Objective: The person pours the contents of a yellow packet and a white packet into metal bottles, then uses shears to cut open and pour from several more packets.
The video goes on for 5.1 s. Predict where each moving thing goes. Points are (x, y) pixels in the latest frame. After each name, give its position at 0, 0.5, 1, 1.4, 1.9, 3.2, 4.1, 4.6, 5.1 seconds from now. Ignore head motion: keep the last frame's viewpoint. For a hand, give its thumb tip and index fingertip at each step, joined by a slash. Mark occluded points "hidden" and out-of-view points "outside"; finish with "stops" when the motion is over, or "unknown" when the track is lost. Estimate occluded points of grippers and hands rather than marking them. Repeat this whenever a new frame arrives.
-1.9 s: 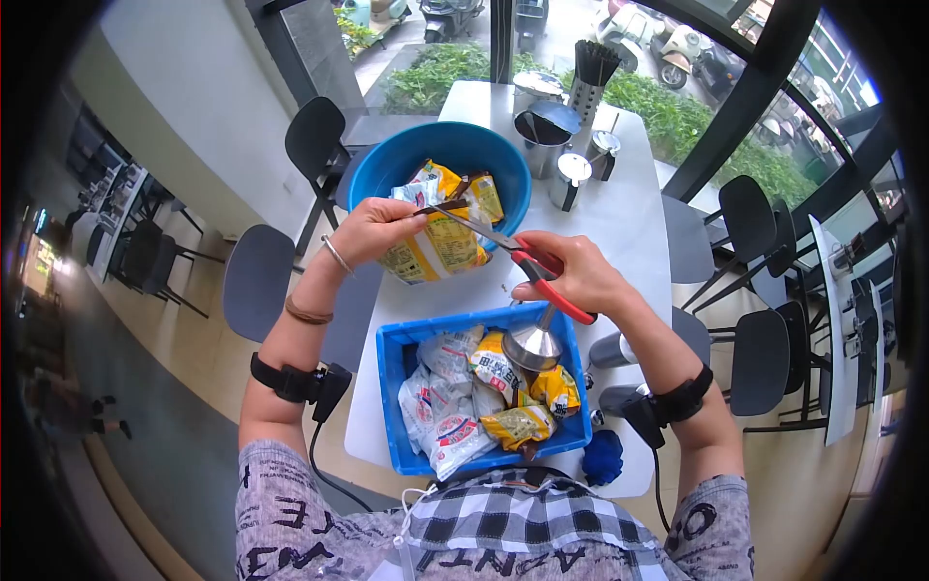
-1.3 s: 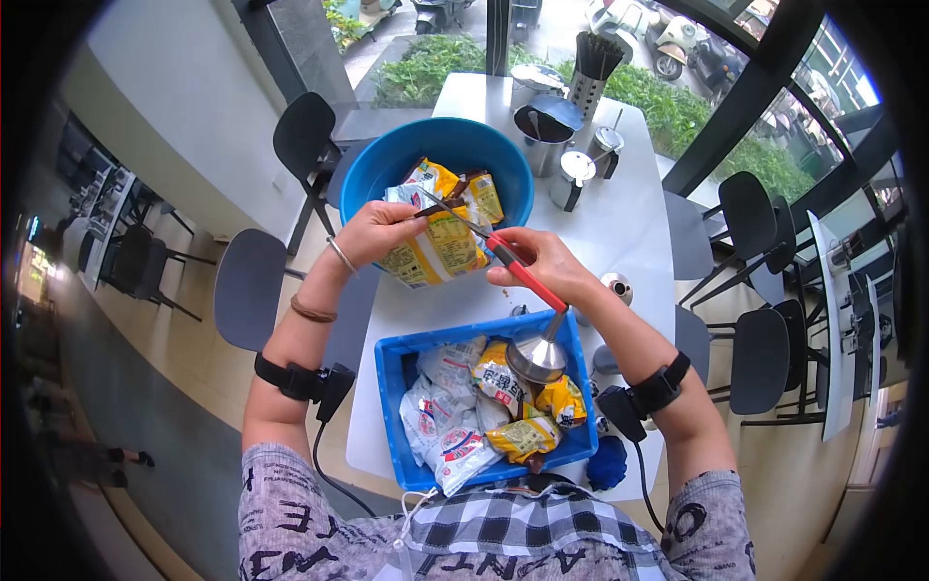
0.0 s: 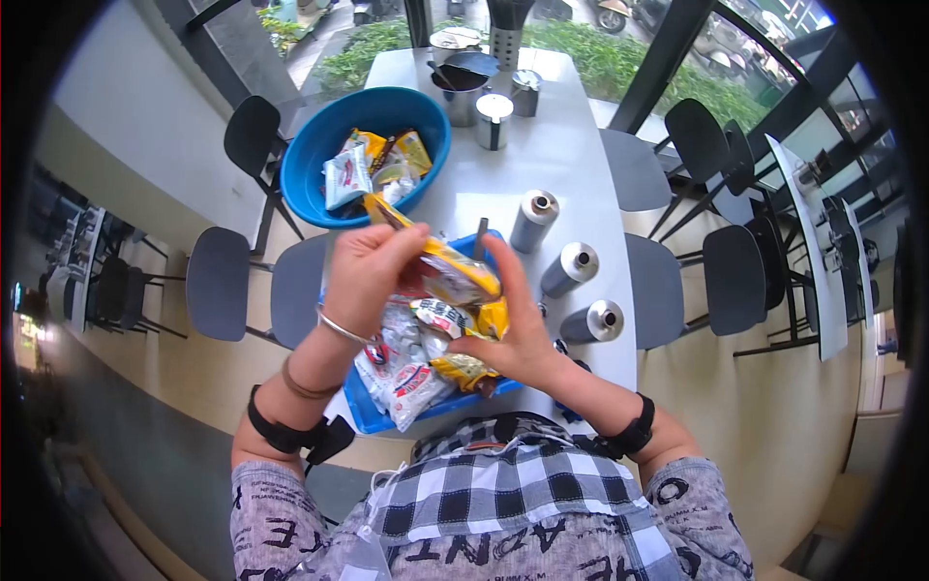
yellow soy sauce packet: (440, 259) (694, 305) (729, 339) (724, 358) (727, 372) (724, 367) (720, 363) stops
metal bottle: (594, 322) (594, 322) (593, 318) (614, 323) (648, 346) (641, 342) (637, 339) (635, 339) hidden
left hand: (420, 226)/(428, 255) (676, 280)/(667, 302) (602, 345)/(590, 291) (622, 347)/(619, 301) (651, 371)/(660, 320) (647, 366)/(652, 316) (640, 360)/(645, 315) (641, 362)/(644, 314) unknown
right hand: (455, 339)/(493, 245) (722, 313)/(716, 306) (773, 351)/(765, 345) (760, 363)/(751, 356) (763, 369)/(754, 366) (755, 360)/(751, 358) (747, 355)/(747, 350) stops

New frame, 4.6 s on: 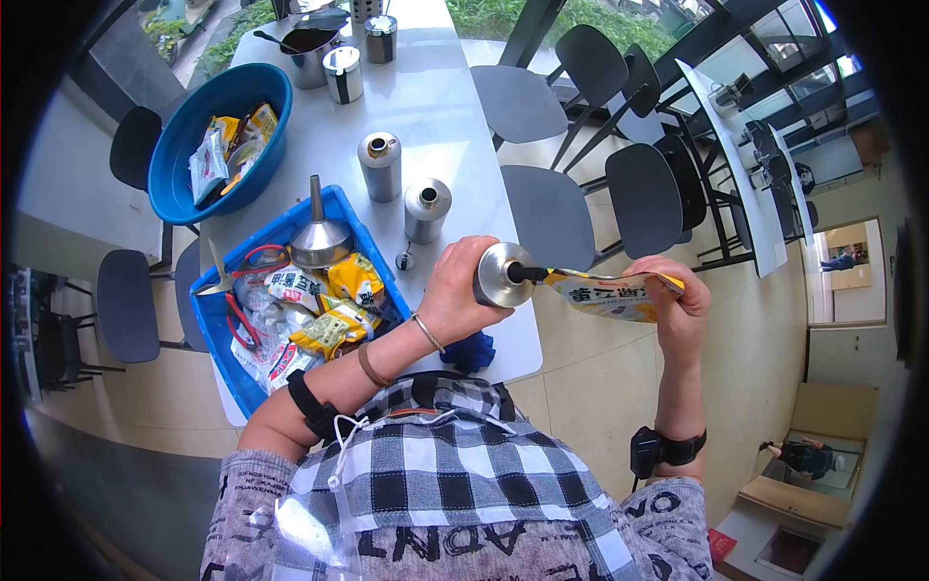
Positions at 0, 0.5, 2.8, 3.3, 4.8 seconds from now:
right hand: (646, 280)/(643, 273) (642, 278)/(638, 274) (644, 273)/(641, 266) (644, 273)/(638, 267) (625, 275)/(625, 270)

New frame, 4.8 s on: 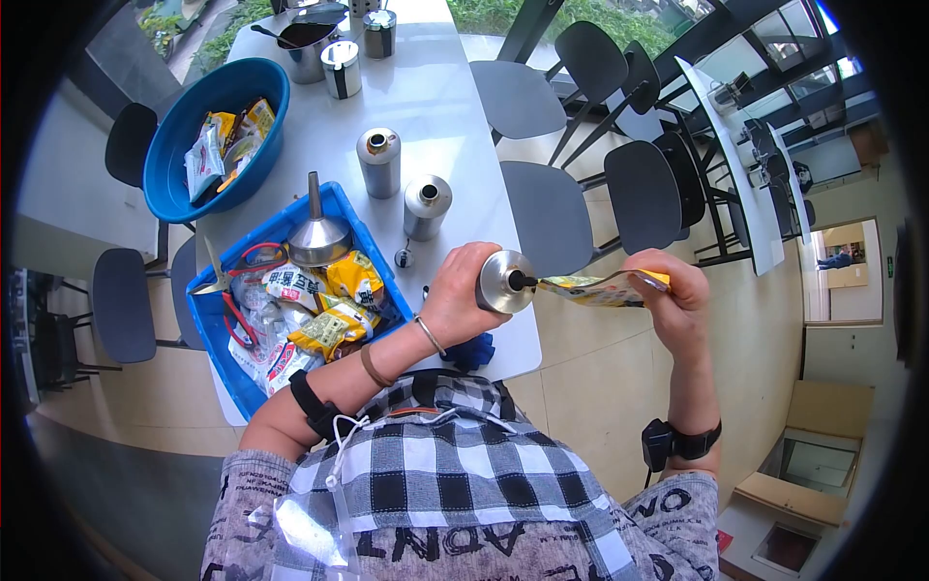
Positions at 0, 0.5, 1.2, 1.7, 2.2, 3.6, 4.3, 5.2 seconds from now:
yellow soy sauce packet: (601, 289) (598, 289) (597, 287) (578, 285) (585, 296) (476, 359) hidden hidden
metal bottle: hidden hidden (503, 282) (489, 267) (473, 254) stops
right hand: (630, 277)/(630, 272) (627, 278)/(625, 274) (626, 277)/(626, 271) (616, 279)/(609, 272) (622, 295)/(616, 287) (499, 365)/(497, 354) (178, 292)/(173, 281) (179, 360)/(165, 343)

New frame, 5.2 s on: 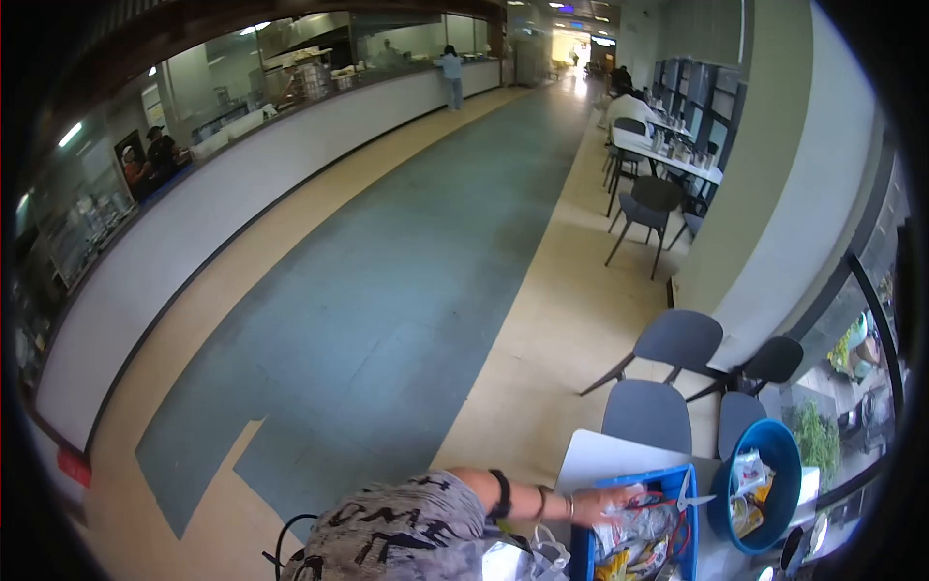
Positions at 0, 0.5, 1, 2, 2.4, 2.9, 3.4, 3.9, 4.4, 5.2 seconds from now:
left hand: (615, 510)/(635, 484) (588, 383)/(585, 373) (637, 475)/(633, 464) stops

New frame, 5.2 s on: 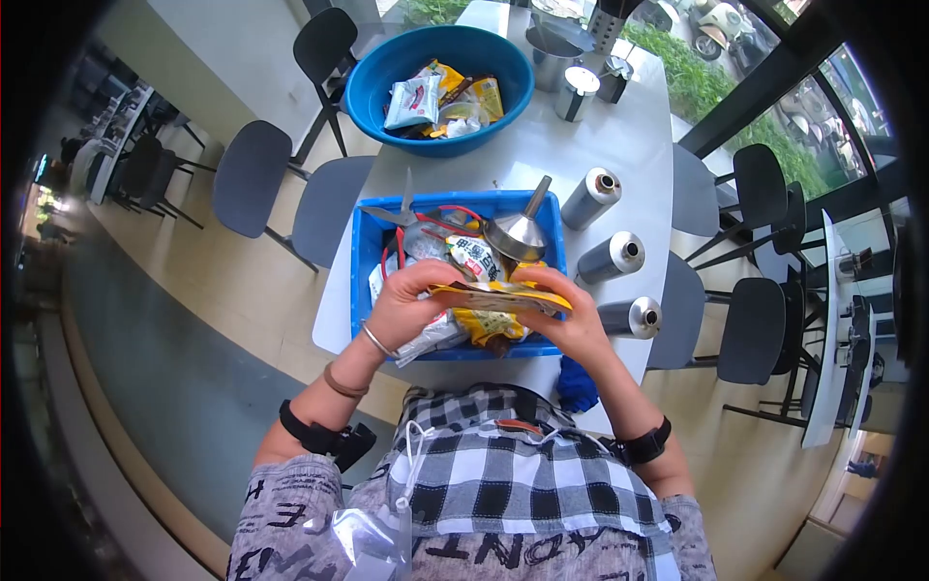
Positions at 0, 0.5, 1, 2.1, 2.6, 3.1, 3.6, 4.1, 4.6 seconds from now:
yellow soy sauce packet: (498, 298) (590, 306) (589, 260) (569, 223) stops
red-handled shears: (411, 222) (411, 222) (411, 222) (411, 222) (411, 222) (411, 222) (408, 231) (498, 266) (511, 269)
left hand: (459, 301)/(465, 286) (548, 282)/(553, 262) (450, 253)/(448, 248) (411, 265)/(400, 272) (478, 318)/(470, 310) (453, 311)/(445, 310) (418, 251)/(410, 260) (486, 300)/(465, 299) (514, 280)/(501, 276)
right hand: (525, 313)/(523, 281) (608, 316)/(607, 307) (602, 258)/(602, 265) (568, 297)/(574, 280) (568, 340)/(575, 333) (544, 323)/(545, 317) (531, 334)/(531, 328) (534, 319)/(551, 291) (509, 322)/(535, 271)

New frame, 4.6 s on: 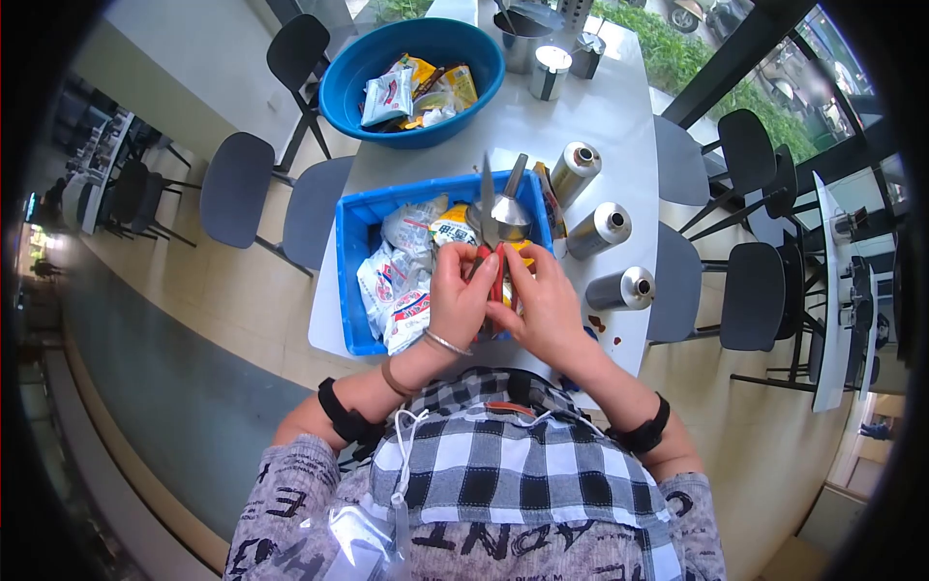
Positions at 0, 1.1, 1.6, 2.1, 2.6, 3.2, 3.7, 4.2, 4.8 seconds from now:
red-handled shears: (489, 247) (526, 231) (508, 238) (475, 265) (450, 131) (479, 76) (451, 70) (436, 72) (419, 67)
white packet: (414, 225) (407, 225) (390, 256) (443, 283) (440, 196) (372, 78) stops
left hand: (492, 258)/(480, 255) (414, 242)/(411, 247) (346, 227)/(352, 241) (452, 312)/(463, 267) (435, 200)/(427, 192) (373, 66)/(381, 73) (379, 58)/(385, 64) stops
right hand: (493, 301)/(513, 246) (521, 247)/(509, 245) (482, 281)/(501, 218) (484, 293)/(488, 239) (452, 176)/(452, 115) (477, 112)/(483, 67) (448, 99)/(460, 78) (429, 89)/(446, 79) (410, 78)/(426, 77)

